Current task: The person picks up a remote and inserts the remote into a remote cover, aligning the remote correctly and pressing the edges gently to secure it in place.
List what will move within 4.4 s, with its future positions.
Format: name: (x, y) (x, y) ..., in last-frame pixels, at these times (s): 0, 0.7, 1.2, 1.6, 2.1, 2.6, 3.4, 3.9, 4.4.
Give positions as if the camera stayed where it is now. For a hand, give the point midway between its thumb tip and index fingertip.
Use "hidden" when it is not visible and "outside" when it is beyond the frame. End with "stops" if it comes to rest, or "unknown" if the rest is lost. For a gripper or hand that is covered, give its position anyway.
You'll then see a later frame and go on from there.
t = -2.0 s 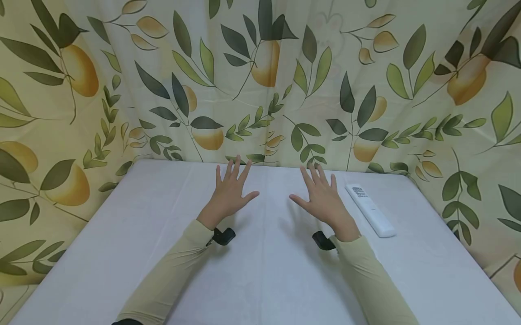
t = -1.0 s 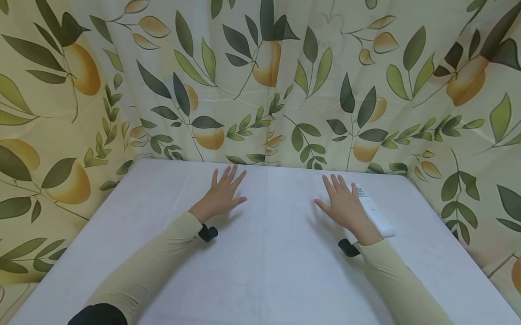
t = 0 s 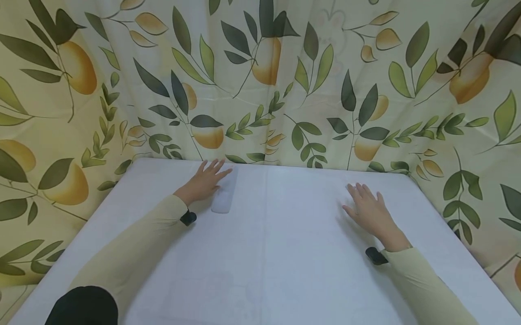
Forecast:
white remote control: (371, 209) (371, 209) (369, 208) (368, 208) (367, 208) (367, 209) (360, 192) (351, 185) (343, 185)
left hand: (235, 178) (236, 180) (239, 182) (239, 184) (235, 187) (236, 191) stops
right hand: (355, 196) (370, 203) (371, 206) (372, 207) (373, 206) (374, 207) (371, 194) (358, 187) (351, 185)

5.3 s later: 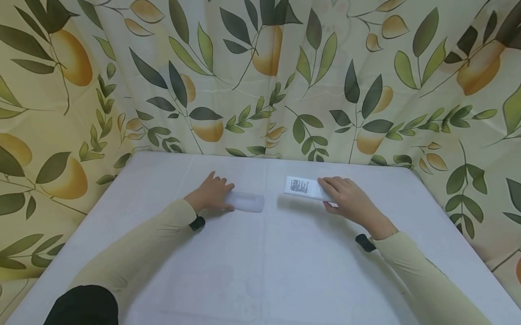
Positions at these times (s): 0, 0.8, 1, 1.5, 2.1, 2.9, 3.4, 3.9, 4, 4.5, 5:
white remote control: (320, 191) (301, 193) (294, 194) (285, 195) (285, 198) (283, 203) (279, 206) (278, 200) (279, 200) (282, 189) (279, 175)
translucent remote cover: (233, 200) (243, 205) (244, 205) (245, 207) (245, 207) (243, 206) (241, 204) (238, 197) (239, 195) (244, 173) (242, 146)
left hand: (242, 198) (253, 205) (253, 204) (256, 195) (259, 194) (261, 192) (256, 194) (252, 200) (253, 199) (256, 180) (263, 173)
right hand: (330, 191) (311, 194) (304, 195) (295, 195) (295, 199) (291, 204) (287, 207) (287, 202) (289, 202) (293, 192) (292, 180)

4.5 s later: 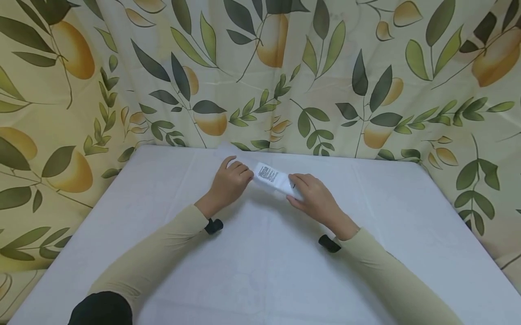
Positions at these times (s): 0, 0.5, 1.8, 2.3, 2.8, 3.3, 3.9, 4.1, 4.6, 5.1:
white remote control: (287, 184) (284, 170) (289, 182) (290, 182) (292, 181) (293, 178) (293, 176) (293, 176) (289, 183) (288, 184)
translucent remote cover: (247, 167) (246, 140) (256, 165) (248, 175) (248, 176) (247, 164) (248, 165) (248, 167) (247, 178) (247, 180)
left hand: (260, 174) (267, 167) (272, 164) (278, 166) (278, 171) (269, 178) (273, 180) (272, 175) (269, 170) (275, 172)
right hand: (298, 187) (296, 175) (302, 184) (303, 182) (311, 179) (310, 178) (310, 179) (310, 178) (307, 181) (304, 182)

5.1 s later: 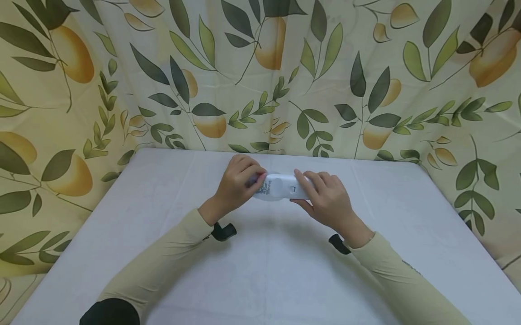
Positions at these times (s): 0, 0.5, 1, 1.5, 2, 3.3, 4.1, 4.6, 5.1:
white remote control: (287, 186) (289, 182) (288, 167) (284, 168) (283, 174) (287, 176) (286, 186) (291, 178) (287, 165)
translucent remote cover: (247, 182) (249, 166) (250, 144) (249, 148) (250, 161) (258, 163) (253, 174) (261, 164) (264, 143)
left hand: (274, 173) (273, 167) (273, 174) (275, 177) (271, 172) (276, 168) (269, 173) (266, 162) (272, 163)
right hand: (303, 184) (304, 183) (307, 174) (301, 175) (301, 178) (304, 181) (302, 189) (311, 183) (307, 180)

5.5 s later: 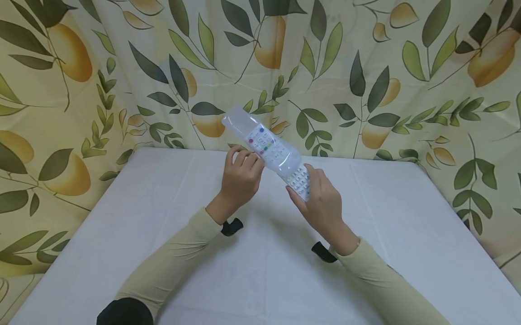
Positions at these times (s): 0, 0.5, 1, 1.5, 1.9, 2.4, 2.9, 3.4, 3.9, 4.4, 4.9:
white remote control: (285, 163) (285, 166) (286, 178) (286, 180) (286, 183) (295, 153) (286, 155) stops
translucent remote cover: (261, 141) (264, 148) (260, 162) (260, 167) (261, 169) (276, 131) (266, 131) (267, 137) (270, 145) (273, 146) (271, 141)
left hand: (271, 160) (275, 167) (271, 145) (279, 159) (284, 162) (278, 156) (277, 158) (282, 163) (285, 174) (281, 178) (282, 163)
right hand: (305, 178) (305, 177) (306, 183) (306, 187) (305, 187) (315, 165) (308, 169) (306, 173) (311, 172) (315, 169) (311, 168)

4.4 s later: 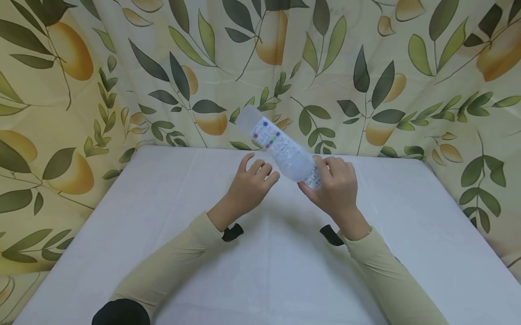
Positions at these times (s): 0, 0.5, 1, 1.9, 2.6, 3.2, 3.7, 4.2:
white remote control: (291, 157) (287, 155) (287, 156) (285, 176) (277, 192) (277, 185) (280, 175) (275, 176)
translucent remote cover: (275, 144) (273, 139) (273, 141) (266, 167) (261, 187) (263, 183) (269, 173) (265, 174)
left hand: (283, 176) (284, 162) (287, 161) (294, 164) (296, 177) (296, 172) (289, 171) (286, 173)
right hand: (318, 167) (313, 166) (313, 169) (313, 181) (303, 192) (307, 187) (313, 181) (313, 184)

